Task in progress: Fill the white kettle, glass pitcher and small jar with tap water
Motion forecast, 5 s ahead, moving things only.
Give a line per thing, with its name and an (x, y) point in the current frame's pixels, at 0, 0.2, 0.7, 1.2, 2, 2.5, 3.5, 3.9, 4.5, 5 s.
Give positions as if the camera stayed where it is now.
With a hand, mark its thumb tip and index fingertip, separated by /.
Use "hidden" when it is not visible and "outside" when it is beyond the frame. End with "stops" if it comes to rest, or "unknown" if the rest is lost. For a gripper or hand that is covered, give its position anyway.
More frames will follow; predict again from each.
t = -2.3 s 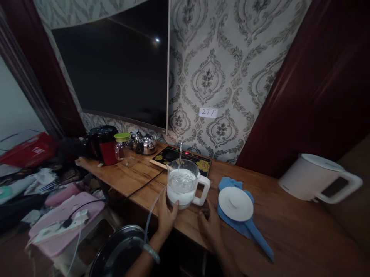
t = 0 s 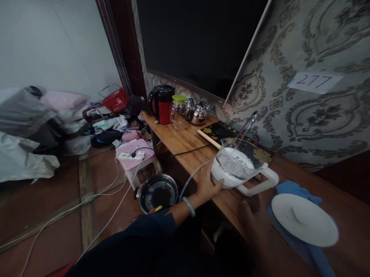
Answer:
left hand: (223, 181)/(215, 161) (222, 179)/(214, 161) (218, 174)/(211, 159) stops

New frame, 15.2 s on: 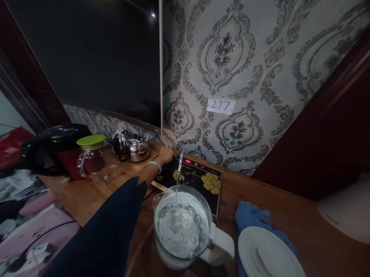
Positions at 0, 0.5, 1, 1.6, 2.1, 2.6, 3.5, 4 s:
glass pitcher with white handle: (183, 229) (183, 229) (183, 229) (187, 230) (191, 231) (191, 236) (192, 246) (191, 245)
round white lid: (269, 258) (269, 258) (269, 258) (269, 258) (269, 258) (267, 254) (244, 230) (197, 220)
left hand: (175, 157)/(174, 156) (165, 154)/(170, 148) (149, 216)/(158, 197) unknown
right hand: (240, 241)/(244, 213) (211, 276)/(217, 243) (211, 270)/(213, 236) outside/(214, 266) outside (266, 257)/(267, 246) (248, 231)/(241, 213) (199, 221)/(196, 213)

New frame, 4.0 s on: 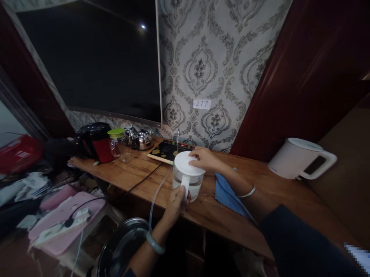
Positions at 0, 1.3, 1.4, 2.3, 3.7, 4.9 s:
left hand: (184, 186)/(189, 198) (174, 180)/(176, 187) (169, 173)/(170, 176) (190, 160)/(194, 158) (194, 162)/(192, 159) (195, 166)/(187, 161)
right hand: (190, 163)/(188, 161) (189, 164)/(184, 160) (189, 163)/(184, 160) (216, 168)/(211, 165) (223, 201)/(217, 199) (223, 201)/(218, 200)

